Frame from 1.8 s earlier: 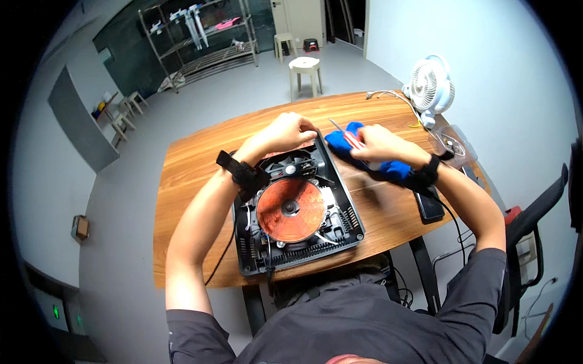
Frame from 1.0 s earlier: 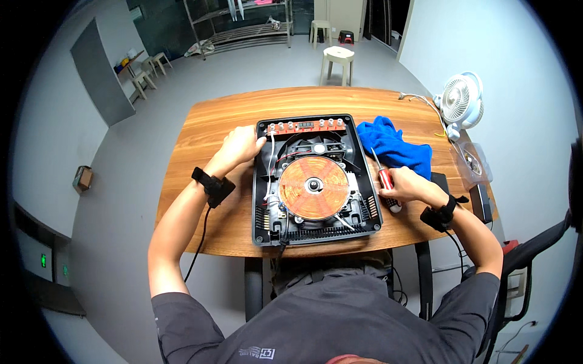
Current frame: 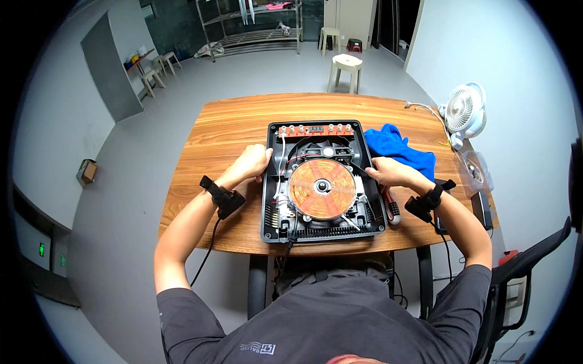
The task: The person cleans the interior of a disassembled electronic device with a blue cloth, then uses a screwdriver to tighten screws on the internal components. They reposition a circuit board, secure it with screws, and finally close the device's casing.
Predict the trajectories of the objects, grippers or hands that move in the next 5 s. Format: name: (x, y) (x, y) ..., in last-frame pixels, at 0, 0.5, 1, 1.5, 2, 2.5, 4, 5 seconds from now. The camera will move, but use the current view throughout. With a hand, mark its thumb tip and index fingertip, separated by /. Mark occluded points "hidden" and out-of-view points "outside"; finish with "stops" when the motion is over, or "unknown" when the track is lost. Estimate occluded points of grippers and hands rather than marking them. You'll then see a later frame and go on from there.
black cooker cover with white inner panel: (322, 185) (322, 185) (322, 185) (300, 185) (284, 179) (301, 183) stops
left hand: (271, 149)/(261, 168) (275, 144)/(269, 163) (264, 149)/(258, 154) (252, 163)/(249, 152) (240, 159)/(241, 153) (250, 163)/(250, 159) (285, 212)/(273, 215) (284, 183)/(271, 163)
right hand: (366, 168)/(372, 171) (374, 164)/(372, 171) (377, 166)/(370, 167) (378, 167)/(371, 168) (379, 166)/(372, 167) (373, 162)/(366, 163) stops

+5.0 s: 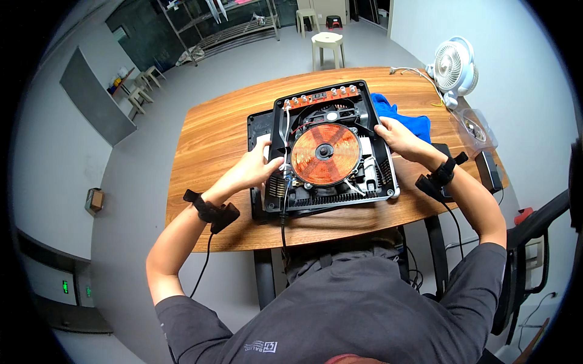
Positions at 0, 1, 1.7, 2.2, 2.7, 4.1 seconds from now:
black induction cooker base with copper coil: (327, 147) (381, 114) (383, 112) (381, 108) (377, 107) (298, 134)
left hand: (282, 162)/(265, 145) (348, 141)/(337, 144) (356, 143)/(341, 149) (356, 147)/(342, 165) (353, 146)/(344, 158) (242, 130)/(257, 134)
right hand: (372, 127)/(366, 132) (406, 67)/(412, 79) (400, 60)/(408, 72) (391, 54)/(402, 66) (375, 49)/(392, 60) (337, 120)/(345, 138)

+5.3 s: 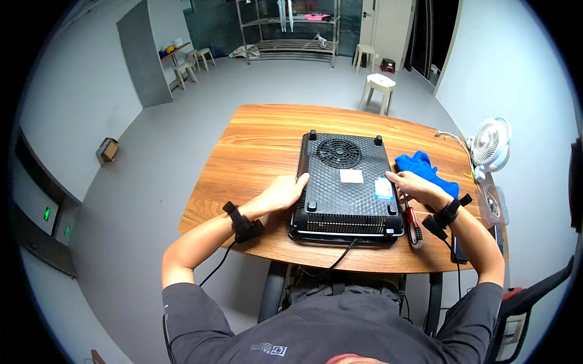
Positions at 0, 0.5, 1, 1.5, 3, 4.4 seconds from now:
left hand: (308, 173)/(296, 191) (310, 180)/(307, 177) (310, 181)/(303, 177) (304, 180)/(299, 174) (367, 258)/(376, 249) (364, 258)/(372, 249)

